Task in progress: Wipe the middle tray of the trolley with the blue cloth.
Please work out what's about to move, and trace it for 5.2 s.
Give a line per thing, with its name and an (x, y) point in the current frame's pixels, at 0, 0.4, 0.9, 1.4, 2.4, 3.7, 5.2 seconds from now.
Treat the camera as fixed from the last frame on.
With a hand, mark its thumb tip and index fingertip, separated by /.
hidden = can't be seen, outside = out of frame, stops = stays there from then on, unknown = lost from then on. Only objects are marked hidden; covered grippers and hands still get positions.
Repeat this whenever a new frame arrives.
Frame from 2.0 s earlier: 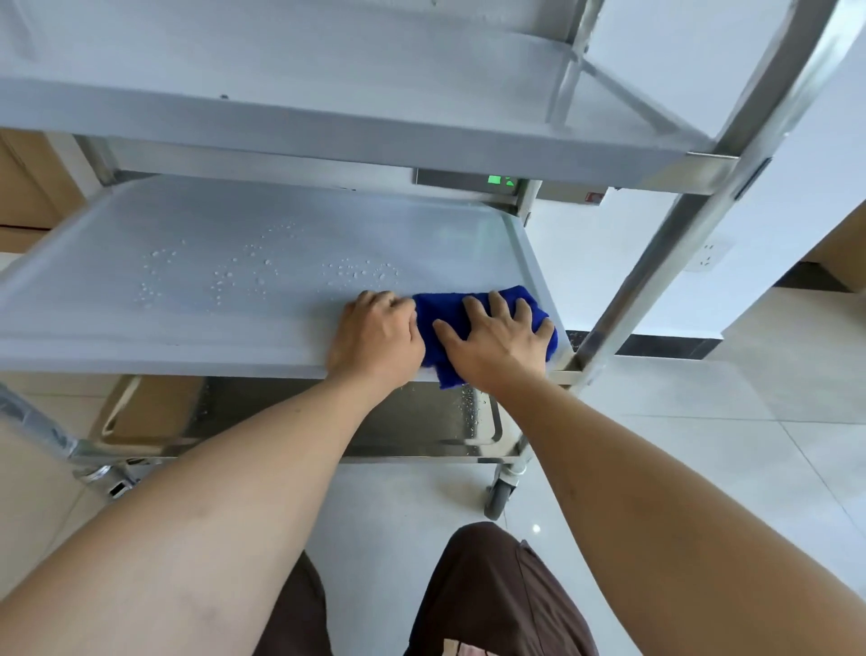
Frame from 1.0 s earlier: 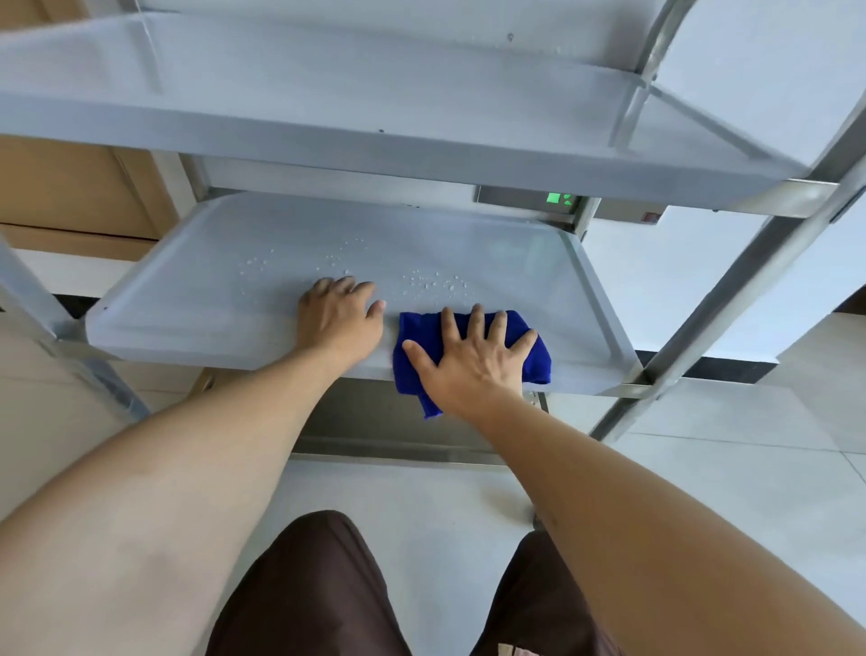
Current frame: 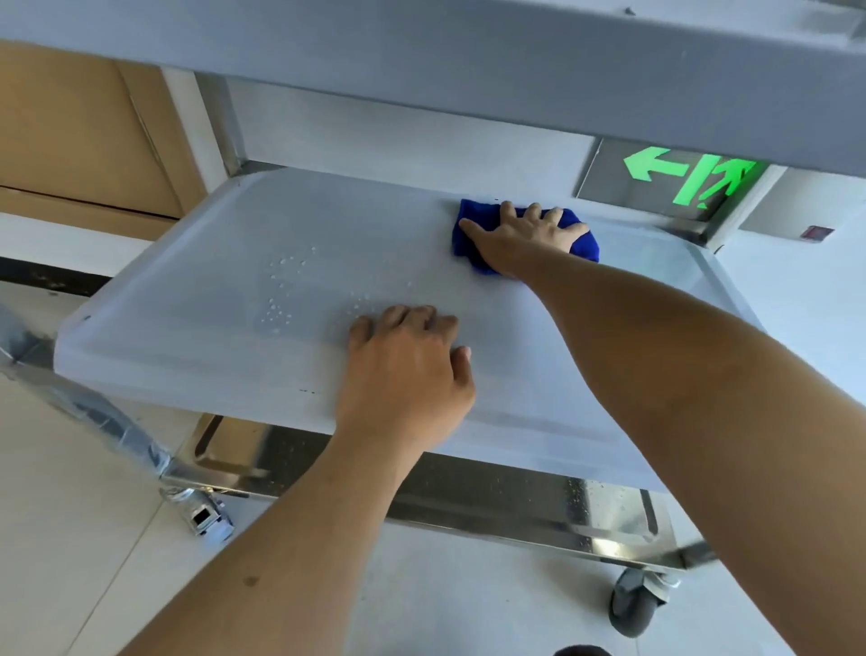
blue cloth: (525, 237) (521, 237) (522, 288) (531, 365) (406, 399) (391, 204) (329, 385)
left hand: (457, 347)/(445, 330) (458, 348)/(445, 333) (457, 343)/(448, 339) (432, 353)/(434, 344) (287, 304)/(274, 290) (258, 305)/(268, 291) (200, 282)/(214, 261)
right hand: (465, 224)/(510, 216) (471, 226)/(502, 215) (467, 271)/(498, 256) (463, 341)/(488, 309) (298, 389)/(382, 327) (324, 192)/(383, 183) (221, 412)/(271, 329)

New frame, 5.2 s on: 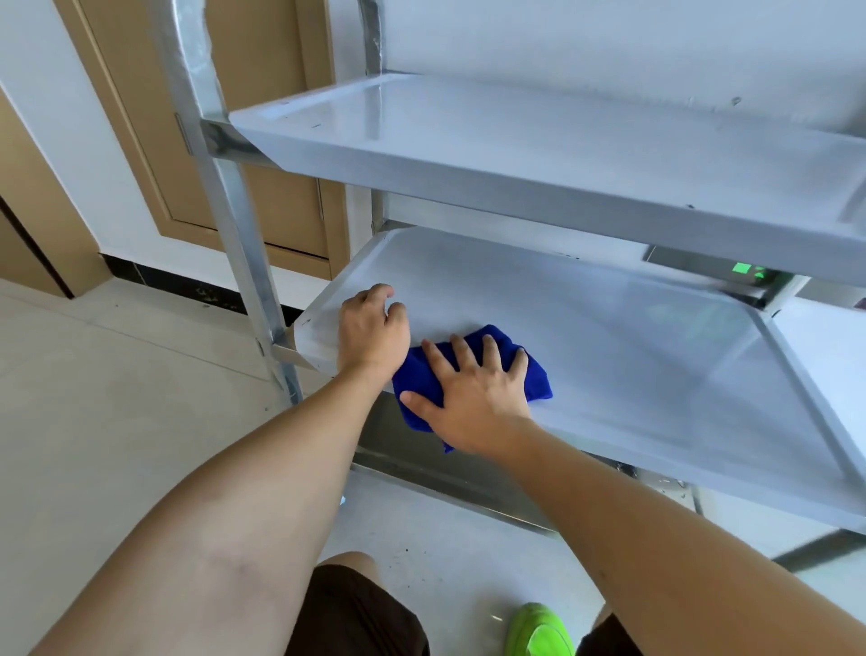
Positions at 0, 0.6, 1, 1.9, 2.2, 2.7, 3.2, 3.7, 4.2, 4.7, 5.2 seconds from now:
blue cloth: (470, 379) (392, 345) (385, 295) (418, 255) (469, 266) (618, 296) (732, 341) (728, 376) (564, 320) (396, 293) (360, 339)
left hand: (390, 304)/(393, 291) (317, 314)/(321, 294) (335, 294)/(337, 278) (382, 305)/(384, 296) (436, 302)/(393, 320) (599, 337)/(597, 327) (661, 380)/(633, 362) (645, 368)/(629, 370) (474, 336)/(462, 328) (332, 378)/(331, 351) (297, 367)/(301, 355)
right hand: (408, 386)/(429, 339) (322, 363)/(339, 313) (341, 301)/(347, 268) (378, 247)/(407, 243) (432, 260)/(457, 254) (580, 284)/(600, 286) (684, 315)/(708, 325) (674, 345)/(705, 344) (512, 301)/(547, 295) (345, 282)/(376, 272) (311, 338)/(329, 307)

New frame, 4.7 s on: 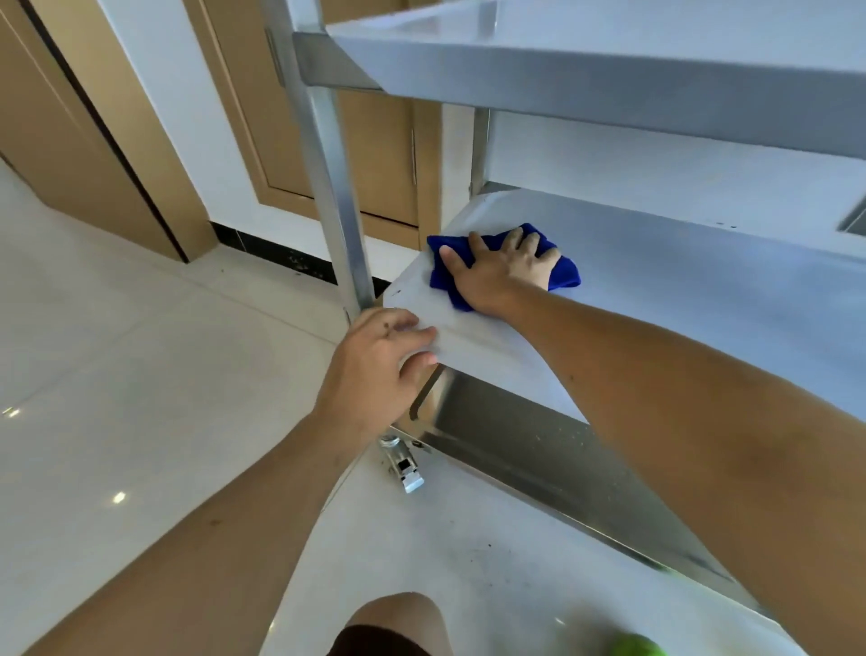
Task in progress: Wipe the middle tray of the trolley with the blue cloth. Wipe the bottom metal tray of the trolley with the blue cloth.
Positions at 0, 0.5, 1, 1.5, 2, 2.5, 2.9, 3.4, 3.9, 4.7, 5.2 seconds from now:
blue cloth: (501, 265) (461, 318) (604, 376) (859, 466) outside outside outside (865, 626) (828, 565) (792, 418) (737, 441)
left hand: (430, 360)/(430, 329) (393, 345)/(398, 332) (554, 322)/(558, 303) (865, 386)/(860, 378) outside outside (776, 614)/(794, 575) (746, 556)/(721, 522) (727, 530)/(705, 526) (717, 527)/(696, 522) (713, 525)/(698, 515)
right hand: (444, 250)/(477, 240) (408, 314)/(426, 279) (540, 406)/(548, 331) (765, 494)/(780, 399) outside outside outside (811, 601)/(810, 552) (772, 530)/(799, 501) (757, 398)/(776, 392) (699, 422)/(709, 403)

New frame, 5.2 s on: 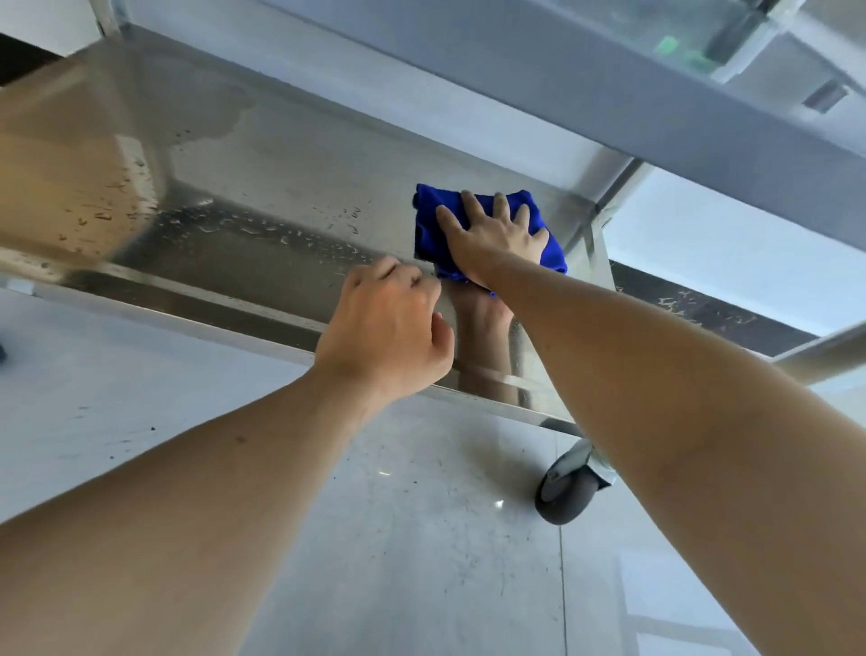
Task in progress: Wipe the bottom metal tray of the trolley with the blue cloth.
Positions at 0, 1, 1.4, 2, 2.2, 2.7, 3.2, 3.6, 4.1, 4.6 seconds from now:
blue cloth: (487, 237) (443, 366) (380, 280) (366, 158) (359, 147) (319, 189) (316, 284) (277, 328) (111, 261) (173, 155)
left hand: (436, 313)/(426, 311) (387, 243)/(382, 242) (231, 220)/(223, 214) (214, 227)/(209, 232) (208, 224)/(210, 233) (198, 222)/(205, 213) (191, 216)/(199, 225) (151, 196)/(182, 218) outside outside
right hand: (445, 210)/(464, 198) (360, 361)/(400, 302) (295, 263)/(348, 223) (302, 137)/(349, 131) (294, 118)/(344, 115) (260, 165)/(281, 145) (226, 258)/(260, 221) (179, 302)/(243, 257) outside/(86, 181) (61, 125)/(151, 97)

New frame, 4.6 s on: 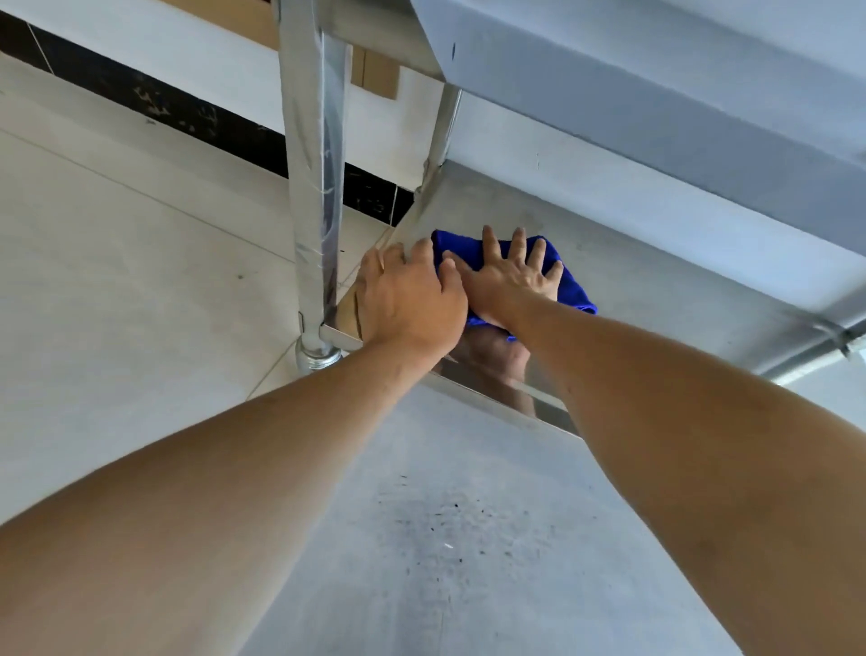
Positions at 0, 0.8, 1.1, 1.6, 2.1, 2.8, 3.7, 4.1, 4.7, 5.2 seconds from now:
blue cloth: (509, 276) (500, 220) (500, 208) (502, 200) (492, 206) (530, 228) (651, 276) (722, 313) (844, 376) outside
left hand: (444, 259)/(426, 246) (465, 283)/(429, 257) (465, 280)/(430, 259) (460, 280)/(429, 272) (459, 288)/(439, 280) (463, 293)/(443, 296) (483, 300)/(457, 309) (554, 332)/(522, 334) outside/(789, 511) outside/(792, 468)
right hand: (448, 255)/(490, 227) (456, 194)/(485, 175) (458, 181)/(487, 178) (463, 169)/(501, 179) (456, 190)/(461, 173) (497, 217)/(498, 197) (619, 263)/(617, 245) (685, 298)/(685, 279) (801, 357)/(801, 337) (840, 406)/(844, 378)

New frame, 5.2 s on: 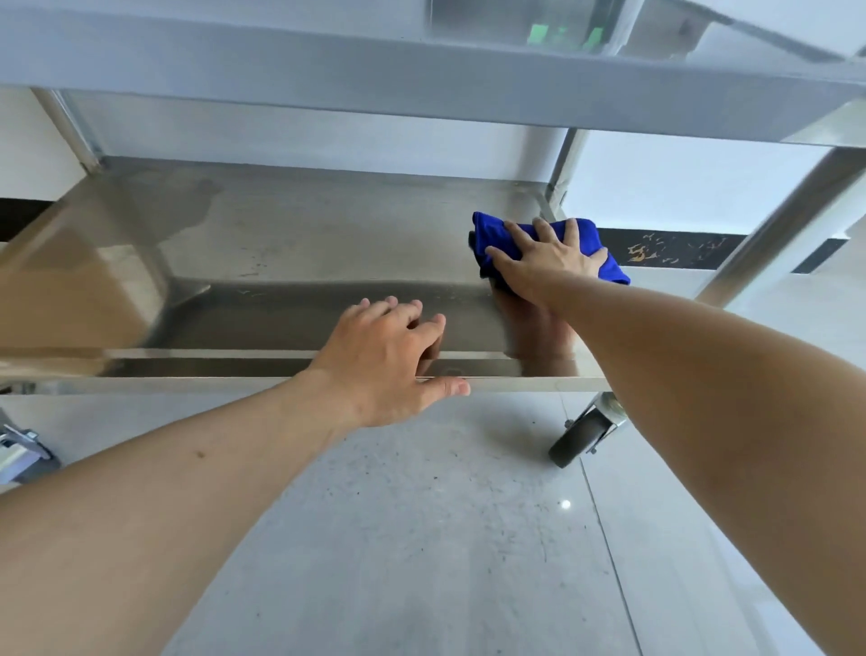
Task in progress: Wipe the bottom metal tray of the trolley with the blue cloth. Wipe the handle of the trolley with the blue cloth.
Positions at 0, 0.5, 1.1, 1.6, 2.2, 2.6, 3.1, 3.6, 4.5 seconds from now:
blue cloth: (545, 252) (541, 301) (261, 271) (29, 310) (332, 335) (529, 339) (562, 348) (552, 544) hidden
left hand: (469, 383)/(436, 319) (452, 374)/(425, 343) (10, 378)/(12, 357) outside (220, 366)/(219, 356) (429, 380)/(418, 373) (420, 384)/(412, 379) (402, 468)/(400, 427) unknown
right hand: (492, 248)/(508, 223) (476, 297)/(499, 262) (183, 270)/(224, 238) outside (245, 348)/(270, 295) (466, 334)/(482, 296) (522, 329)/(520, 316) (565, 499)/(529, 501) unknown

